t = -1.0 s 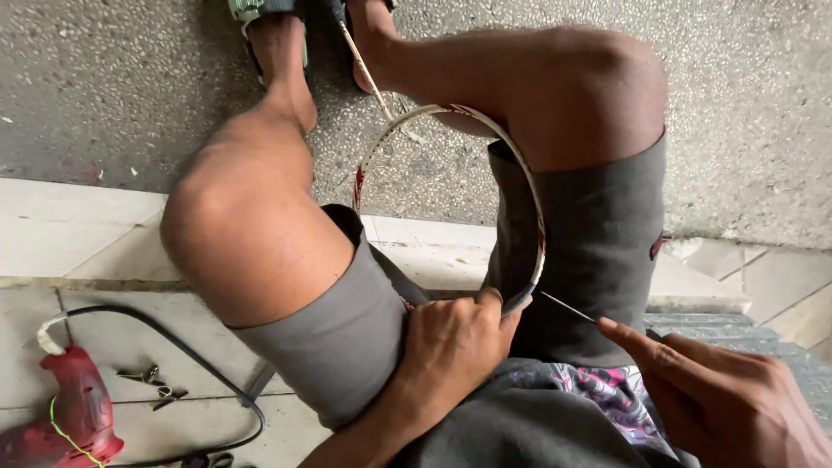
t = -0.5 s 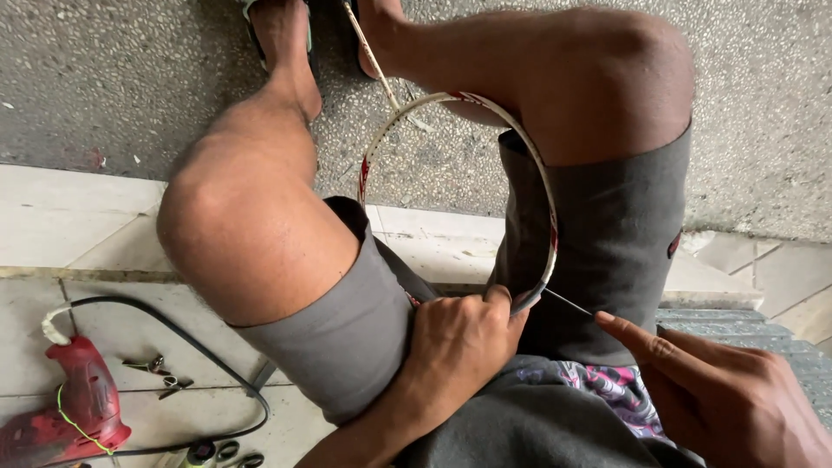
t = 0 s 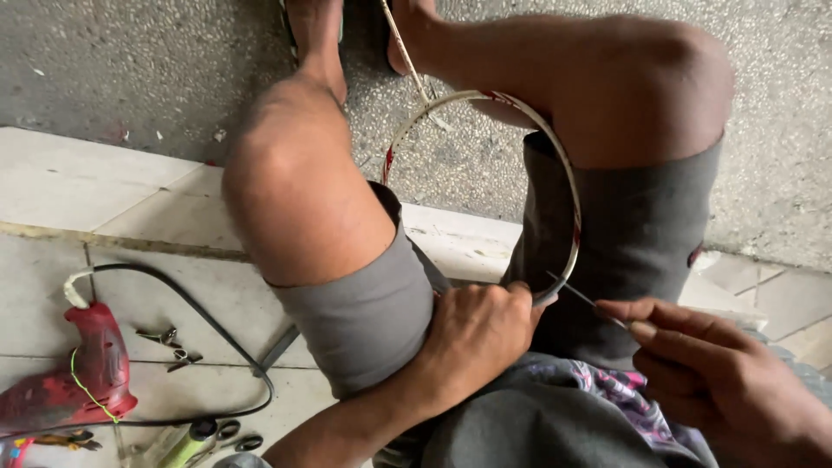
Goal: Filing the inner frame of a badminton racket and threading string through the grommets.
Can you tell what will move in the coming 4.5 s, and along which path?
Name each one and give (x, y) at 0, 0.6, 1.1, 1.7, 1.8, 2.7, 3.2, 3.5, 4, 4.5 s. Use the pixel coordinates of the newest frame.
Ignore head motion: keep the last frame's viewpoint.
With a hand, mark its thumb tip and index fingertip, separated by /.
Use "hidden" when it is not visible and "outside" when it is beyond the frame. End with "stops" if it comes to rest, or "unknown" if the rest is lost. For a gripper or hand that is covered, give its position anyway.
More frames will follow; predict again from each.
thin metal file: (598, 308) (649, 320) (585, 330) (588, 328) (585, 326) (594, 335) (620, 355) (587, 330) (576, 320) (597, 323)
left hand: (546, 302)/(512, 315) (559, 299)/(508, 311) (568, 298)/(516, 309) (573, 296)/(520, 308) (571, 296)/(520, 307) (546, 298)/(525, 312) (566, 301)/(515, 313) (560, 302)/(514, 312) (549, 298)/(520, 312) (550, 306)/(519, 308)
right hand: (643, 331)/(599, 310) (688, 376)/(678, 396) (637, 395)/(608, 346) (637, 397)/(613, 347) (634, 393)/(610, 345) (615, 391)/(614, 402) (664, 418)/(652, 375) (636, 379)/(608, 345) (625, 376)/(594, 339) (628, 381)/(641, 372)

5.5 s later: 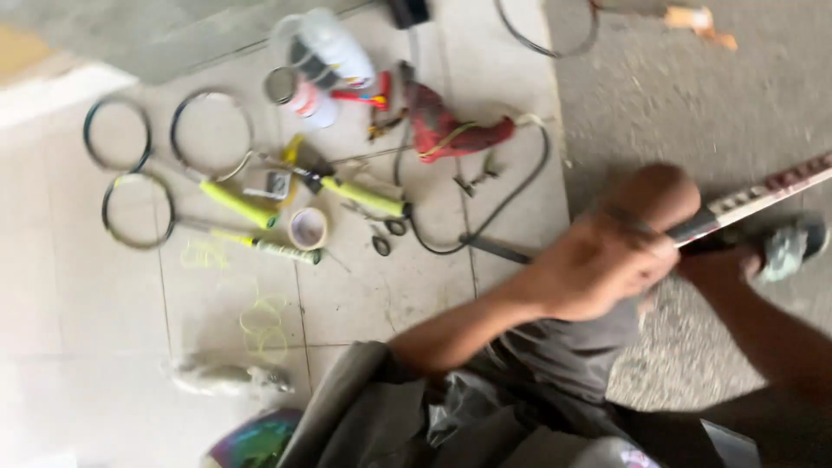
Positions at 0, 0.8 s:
white and red unstrung badminton racket: (767, 192) outside
left hand: (674, 241)/(632, 296) (371, 158)/(383, 198)
right hand: (698, 461)/(689, 426) (466, 121)/(472, 99)

